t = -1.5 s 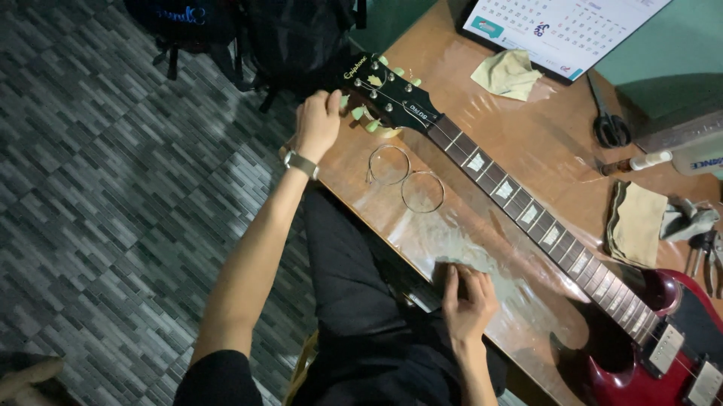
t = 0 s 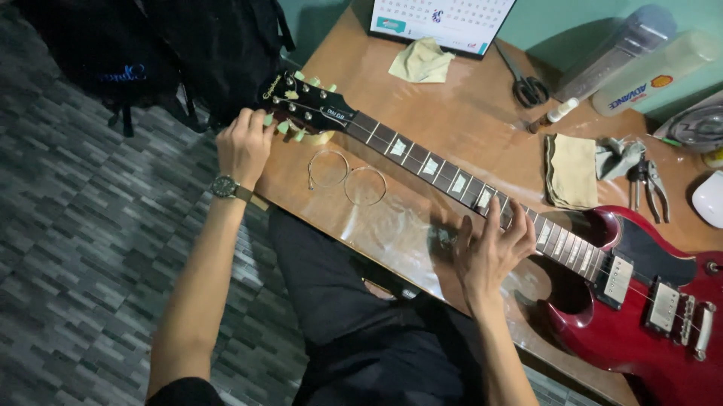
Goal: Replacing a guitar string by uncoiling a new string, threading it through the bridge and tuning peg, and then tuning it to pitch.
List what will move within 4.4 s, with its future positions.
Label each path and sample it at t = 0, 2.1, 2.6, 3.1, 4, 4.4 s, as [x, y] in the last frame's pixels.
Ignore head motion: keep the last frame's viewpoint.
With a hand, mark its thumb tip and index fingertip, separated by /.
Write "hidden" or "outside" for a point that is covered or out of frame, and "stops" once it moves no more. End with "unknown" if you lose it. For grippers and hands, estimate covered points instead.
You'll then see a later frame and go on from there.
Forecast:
right hand: [470, 216]/[495, 199] [620, 307]/[655, 305] [634, 313]/[636, 308] [628, 311]/[643, 306] [622, 307]/[630, 306] [615, 302]/[683, 304]

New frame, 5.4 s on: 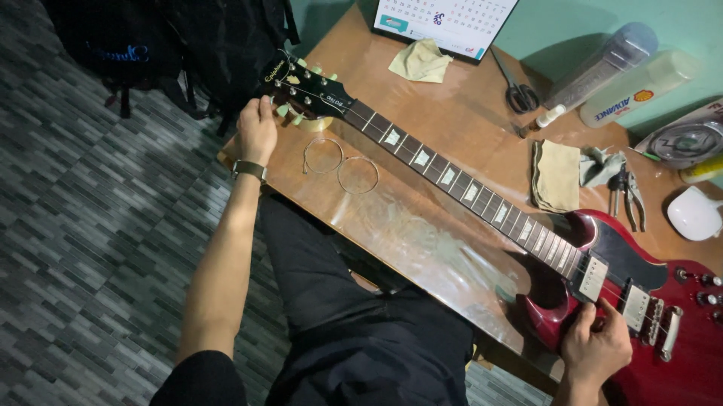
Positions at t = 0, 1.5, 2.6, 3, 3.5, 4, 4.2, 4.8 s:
left hand: [264, 98]/[273, 111] [265, 102]/[263, 111] [264, 97]/[272, 110] [259, 97]/[262, 104] [267, 104]/[261, 97] [268, 108]/[259, 97] [267, 107]/[263, 82] [335, 116]/[331, 85]

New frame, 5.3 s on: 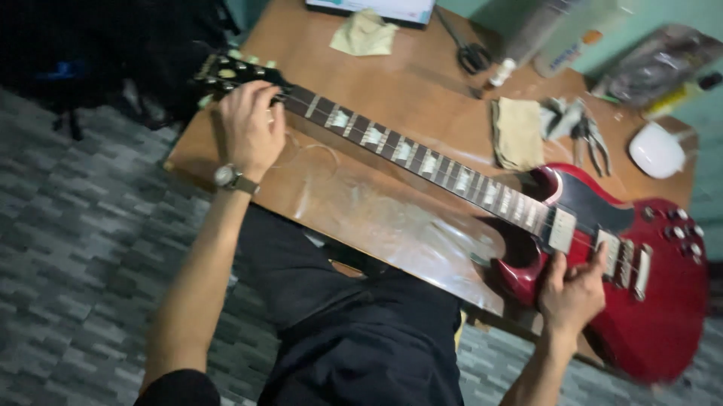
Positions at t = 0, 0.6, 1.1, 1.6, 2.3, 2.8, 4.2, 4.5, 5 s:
coiled guitar string: [315, 165] [315, 165] [315, 165] [315, 165] [340, 219] [367, 230] [416, 290] [422, 283] [418, 277]
coiled guitar string: [279, 151] [279, 151] [279, 151] [279, 151] [279, 151] [279, 151] [377, 275] [377, 274] [370, 268]
left hand: [278, 104]/[278, 88] [283, 110]/[275, 83] [242, 123]/[228, 99] [267, 185]/[266, 181] [338, 212]/[343, 216] [261, 155]/[250, 143] [355, 297]/[354, 287] stops
right hand: [560, 256]/[591, 243] [565, 254]/[585, 248] [564, 254]/[580, 252] [408, 229]/[414, 226] [366, 212]/[370, 211] [393, 224]/[389, 226] [446, 286]/[443, 288] [451, 283]/[445, 284] [445, 283]/[441, 282]

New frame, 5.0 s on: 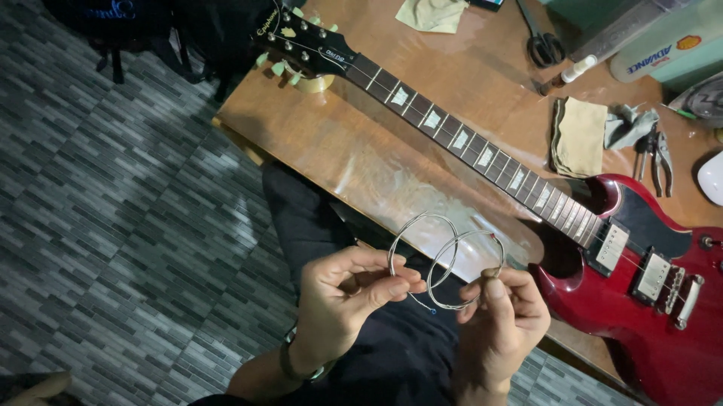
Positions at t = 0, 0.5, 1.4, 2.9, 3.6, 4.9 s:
coiled guitar string: [464, 270] [450, 269] [484, 241] [490, 331] [483, 318] [447, 343]
coiled guitar string: [424, 254] [425, 258] [342, 148] [358, 151] stops
left hand: [407, 286]/[402, 269] [416, 289]/[414, 271] [341, 150]/[343, 150] [495, 312]/[495, 310] [484, 327]/[463, 323] [402, 245]/[415, 288]
right hand: [492, 280]/[487, 278] [471, 272]/[472, 264] [486, 246]/[492, 235] [512, 349]/[506, 339] [498, 317]/[501, 306] [490, 370]/[464, 327]

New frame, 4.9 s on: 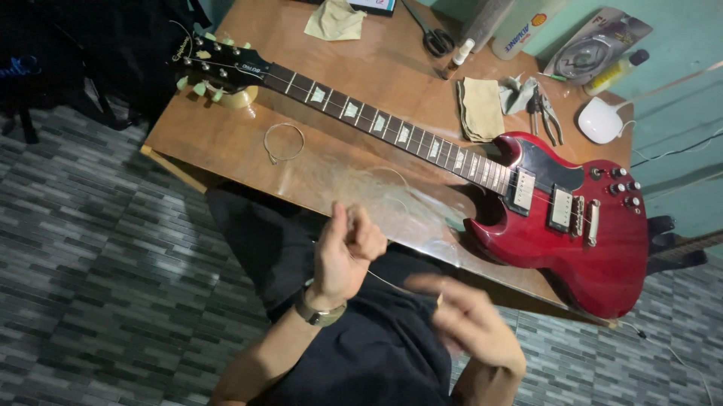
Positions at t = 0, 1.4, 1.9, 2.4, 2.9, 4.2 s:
coiled guitar string: [393, 284] [414, 253] [413, 233] [413, 219] [414, 213] [386, 253]
left hand: [335, 207]/[357, 245] [399, 227]/[401, 229] [412, 245]/[415, 241] [390, 237]/[400, 218] [377, 224]/[392, 215] [329, 199]/[343, 213]
right hand: [435, 299]/[412, 276] [429, 236]/[429, 229] [440, 224]/[433, 225] [443, 221]/[434, 210] [454, 225]/[458, 209] [521, 270]/[503, 272]

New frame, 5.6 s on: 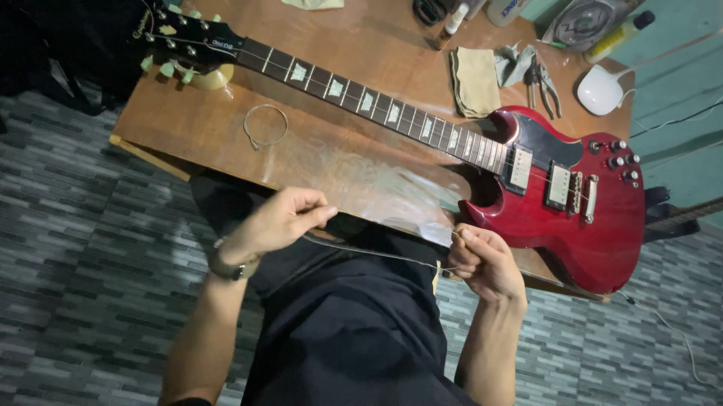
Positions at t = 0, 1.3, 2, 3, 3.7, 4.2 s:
coiled guitar string: [384, 255] [402, 241] [400, 257] [374, 309] [370, 276] [382, 271]
left hand: [333, 206]/[326, 220] [399, 253]/[396, 253] [388, 250]/[389, 256] [381, 317]/[381, 299] [403, 269]/[410, 274] [405, 281]/[412, 284]
right hand: [464, 231]/[461, 245] [407, 247]/[401, 248] [413, 260]/[409, 256] [436, 243]/[428, 245] [423, 277]/[416, 273] [420, 284]/[422, 282]

